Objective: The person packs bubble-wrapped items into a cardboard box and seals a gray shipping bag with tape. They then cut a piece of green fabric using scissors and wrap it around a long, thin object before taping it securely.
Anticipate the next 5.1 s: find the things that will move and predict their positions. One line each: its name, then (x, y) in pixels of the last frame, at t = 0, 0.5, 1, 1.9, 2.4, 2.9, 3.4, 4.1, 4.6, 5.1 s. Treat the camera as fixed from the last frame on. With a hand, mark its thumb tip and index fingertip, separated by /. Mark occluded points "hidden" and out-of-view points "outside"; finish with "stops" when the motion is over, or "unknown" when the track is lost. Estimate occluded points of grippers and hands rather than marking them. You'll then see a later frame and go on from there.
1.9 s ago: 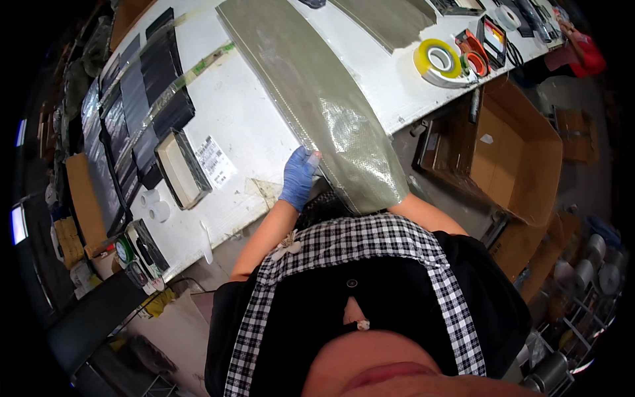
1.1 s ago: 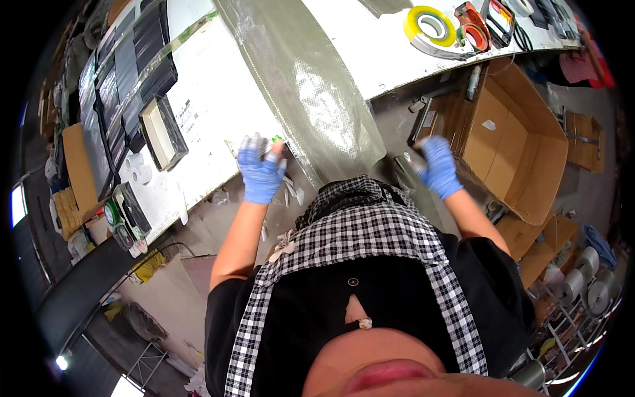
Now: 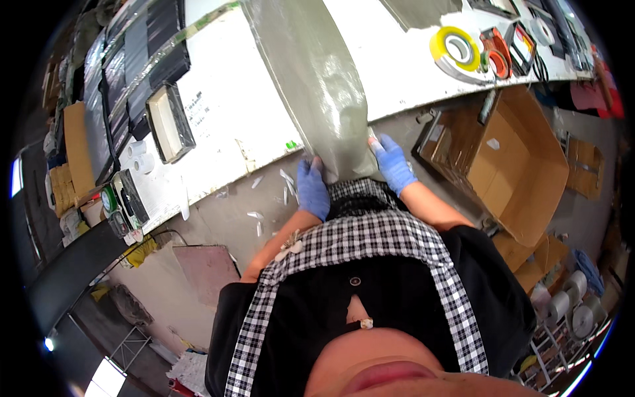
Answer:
gray-green woven shipping bag: (313, 74) (311, 78) (310, 66) (316, 77) (296, 57) (305, 64) (302, 77) stops
white dispenser with yellow tape: (457, 54) (457, 54) (457, 54) (457, 54) (457, 54) (430, 47) (370, 140) (370, 146) (394, 122) (376, 128)
left hand: (322, 164)/(321, 161) (302, 141)/(286, 132) outside (319, 153)/(324, 149) (327, 150)/(326, 141) (336, 157)/(333, 146) (322, 158)/(334, 155) (333, 158)/(341, 152) (313, 142)/(318, 144) (310, 150)/(304, 139)
right hand: (369, 141)/(369, 143) (374, 149)/(376, 155) (376, 149)/(381, 159) (369, 136)/(369, 140) (345, 131)/(345, 136) (431, 65)/(430, 50) (390, 129)/(380, 121) (386, 137)/(380, 130) (410, 110)/(402, 109) (390, 119)/(375, 118)

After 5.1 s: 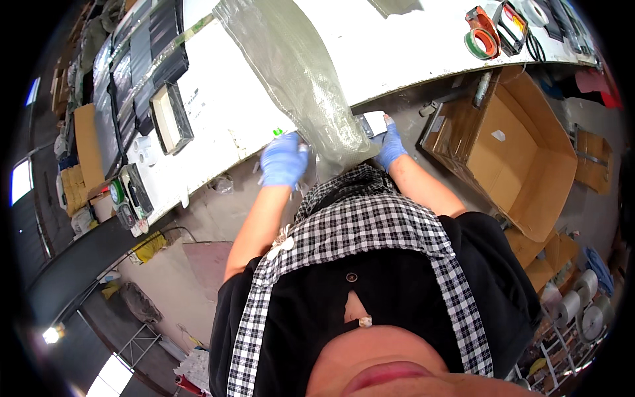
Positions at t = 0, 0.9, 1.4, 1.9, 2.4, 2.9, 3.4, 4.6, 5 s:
gray-green woven shipping bag: (296, 79) (319, 29) (319, 32) (322, 29) (317, 30) (320, 28) (319, 53) (347, 24) (298, 49)
white dispenser with yellow tape: (373, 124) (483, 48) (492, 88) (483, 81) (514, 71) (452, 38) (428, 37) stops
left hand: (306, 148)/(299, 139) (383, 76)/(404, 53) (382, 80)/(406, 52) (379, 83)/(407, 55) (374, 83)/(402, 55) (405, 140)/(436, 114) (290, 25)/(266, 23) (328, 106)/(322, 82) (294, 106)/(299, 99)
right hand: (387, 114)/(371, 113) (507, 59)/(470, 31) (539, 109)/(478, 66) (536, 96)/(468, 60) (538, 96)/(502, 61) (427, 51)/(446, 28) (435, 142)/(417, 141) (444, 84)/(440, 60) (407, 94)/(403, 86)

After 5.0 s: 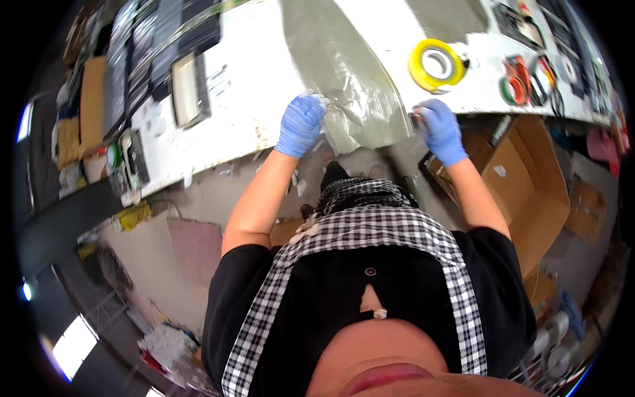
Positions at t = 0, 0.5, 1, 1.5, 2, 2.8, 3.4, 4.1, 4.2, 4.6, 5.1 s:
gray-green woven shipping bag: (332, 65) (327, 82) (334, 68) (340, 97) (338, 112) (339, 100) (335, 103) (338, 97) (339, 90) (326, 77) (322, 87)
orange dispenser with green tape: (515, 81) (515, 81) (515, 81) (515, 81) (515, 81) (515, 81) (515, 81) (515, 81) (515, 81) (515, 81) (502, 105)
left hand: (322, 114)/(327, 109) (310, 133)/(314, 131) (319, 131)/(320, 130) (313, 153)/(312, 155) (324, 195)/(317, 184) (311, 153)/(316, 154) (302, 164)/(300, 160) (321, 145)/(319, 147) (320, 143)/(314, 144) (331, 144)/(332, 141) (325, 156)/(324, 152)
right hand: (420, 118)/(418, 110) (375, 124)/(363, 120) (383, 128)/(375, 117) (392, 149)/(394, 138) (393, 176)/(394, 169) (380, 144)/(378, 147) (397, 155)/(394, 150) (373, 138)/(368, 140) (368, 136)/(365, 141) (468, 90)/(492, 99) (498, 116)/(496, 103)

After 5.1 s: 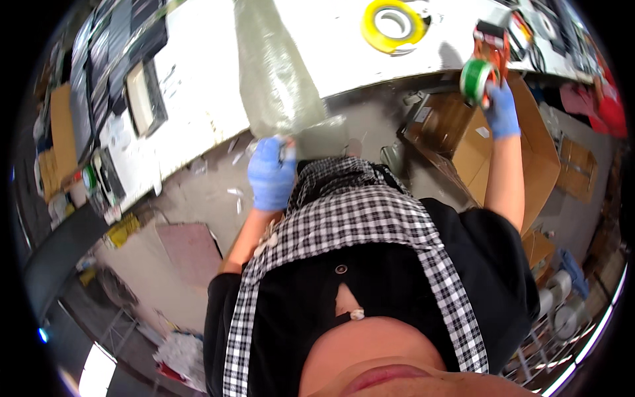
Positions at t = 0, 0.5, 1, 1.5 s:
gray-green woven shipping bag: (276, 69) (290, 70) (299, 80) (293, 75)
orange dispenser with green tape: (484, 65) (310, 155) (372, 123) (350, 121)
left hand: (290, 146)/(288, 142) (269, 146)/(294, 149) (278, 138)/(285, 138) (288, 125)/(285, 111)
right hand: (481, 77)/(476, 63) (341, 159)/(324, 131) (386, 122)/(378, 106) (347, 126)/(347, 106)

